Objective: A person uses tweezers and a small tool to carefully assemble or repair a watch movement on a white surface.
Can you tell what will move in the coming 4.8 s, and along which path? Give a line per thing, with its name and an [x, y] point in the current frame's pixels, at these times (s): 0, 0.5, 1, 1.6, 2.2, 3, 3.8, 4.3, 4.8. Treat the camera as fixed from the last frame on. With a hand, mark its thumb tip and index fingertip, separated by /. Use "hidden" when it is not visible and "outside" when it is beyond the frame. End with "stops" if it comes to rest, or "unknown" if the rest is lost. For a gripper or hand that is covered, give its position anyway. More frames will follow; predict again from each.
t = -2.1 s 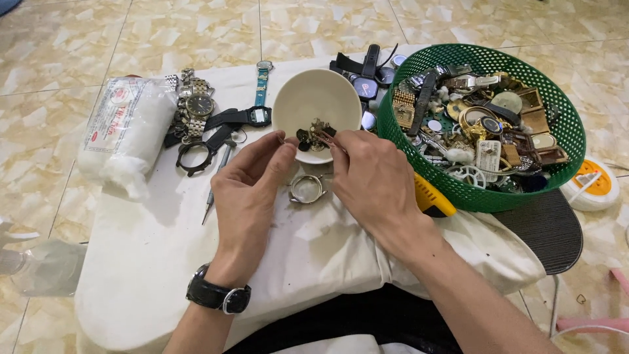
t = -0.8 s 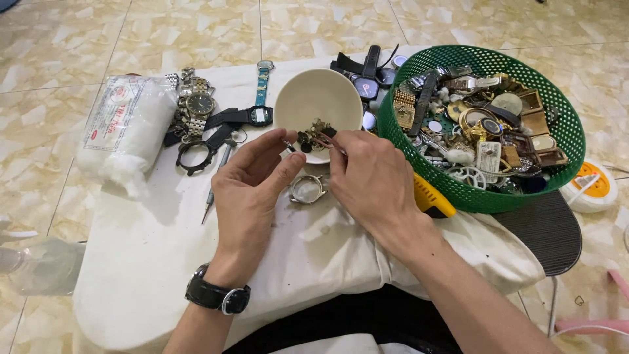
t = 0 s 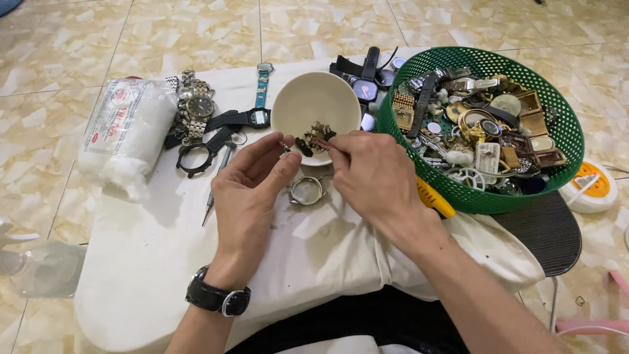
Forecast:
watch movement with black dial: [286, 148] [285, 146] [285, 147] [285, 147] [285, 147] [276, 136] [284, 139] [287, 155] [289, 160]
pink curved tweezers: [324, 145] [325, 144] [326, 146] [326, 146] [326, 147] [327, 137] [327, 144] [328, 162] [320, 165]
white bowl of small watch parts: [316, 118] [315, 118] [315, 119] [316, 118] [316, 118] [313, 120] [303, 102] stops
left hand: [302, 157]/[282, 134] [304, 156]/[283, 135] [303, 156]/[283, 134] [303, 157]/[283, 134] [303, 159]/[283, 136] [292, 140]/[274, 125] [303, 150]/[282, 127] [306, 165]/[287, 144] [308, 169]/[294, 150]
right hand: [336, 147]/[327, 155] [339, 143]/[340, 168] [342, 145]/[345, 171] [343, 145]/[345, 170] [341, 148]/[342, 170] [337, 152]/[327, 142] [336, 155]/[324, 139] [336, 170]/[324, 158] [329, 171]/[316, 162]

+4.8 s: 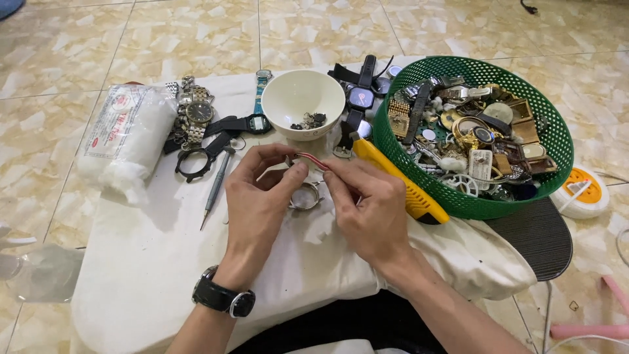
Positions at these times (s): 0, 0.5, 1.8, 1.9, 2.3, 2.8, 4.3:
watch movement with black dial: [290, 160] [287, 163] [294, 170] [296, 172] [298, 171] [300, 166] [309, 163]
pink curved tweezers: [320, 165] [317, 167] [322, 185] [322, 186] [331, 188] [335, 190] [339, 197]
left hand: [308, 169]/[294, 151] [306, 167]/[294, 156] [313, 172]/[306, 164] [315, 175]/[309, 165] [318, 177]/[308, 155] [322, 176]/[300, 148] [332, 169]/[304, 140]
right hand: [329, 171]/[316, 163] [328, 172]/[312, 165] [308, 167]/[304, 165] [310, 168]/[304, 168] [314, 156]/[307, 155] [324, 155]/[317, 152] [332, 149]/[323, 150]

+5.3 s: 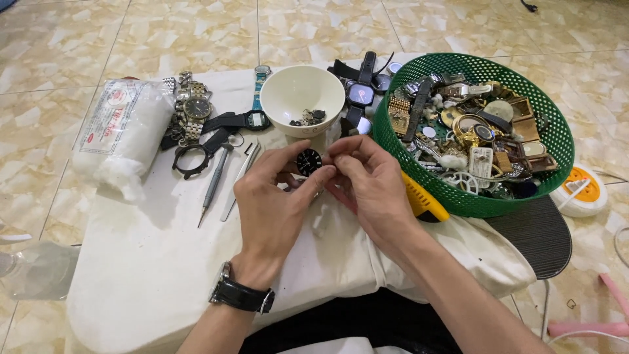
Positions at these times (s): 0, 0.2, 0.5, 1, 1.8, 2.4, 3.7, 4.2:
left hand: [336, 169]/[306, 141] [334, 169]/[305, 141] [334, 168]/[301, 136] [328, 172]/[306, 141] [328, 175]/[307, 142] stops

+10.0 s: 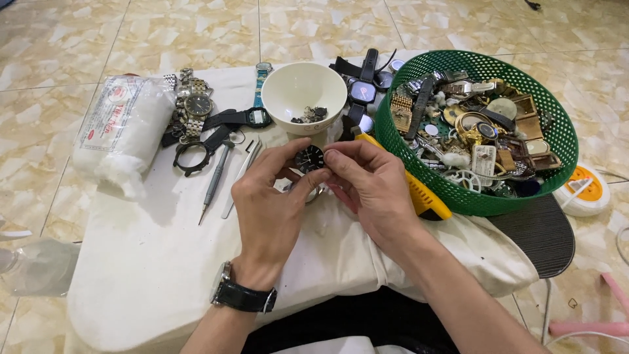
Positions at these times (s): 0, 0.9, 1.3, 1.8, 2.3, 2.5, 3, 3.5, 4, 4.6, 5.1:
left hand: [327, 178]/[310, 142] [327, 179]/[311, 146] [323, 180]/[312, 142] [324, 177]/[309, 142] [324, 177]/[308, 142] [324, 177]/[307, 141] [325, 171]/[302, 140] [329, 173]/[306, 143] [329, 178]/[312, 144] [328, 179]/[305, 127] [327, 183]/[315, 146]

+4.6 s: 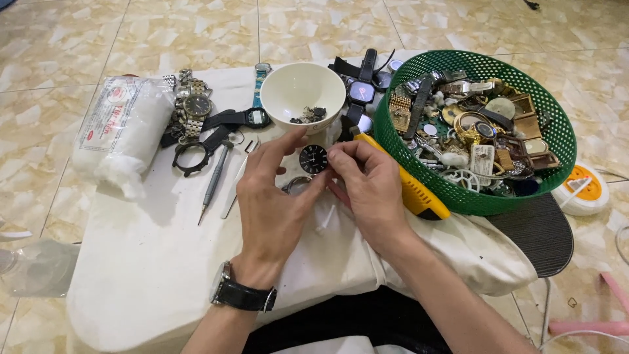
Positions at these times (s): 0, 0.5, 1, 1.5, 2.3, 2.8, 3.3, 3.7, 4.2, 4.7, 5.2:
left hand: [327, 179]/[304, 126] [326, 183]/[314, 145] [326, 182]/[313, 143] [326, 177]/[307, 134] [325, 179]/[300, 129] [324, 183]/[302, 129] [328, 184]/[307, 132] stops
right hand: [334, 156]/[327, 156] [334, 159]/[327, 160] [335, 159]/[328, 160] [335, 158]/[327, 158] [333, 160]/[327, 160] [335, 160]/[330, 162] [337, 159]/[330, 166] [340, 160]/[330, 169] [342, 161]/[329, 171] [342, 159]/[330, 168] [336, 160]/[329, 163]

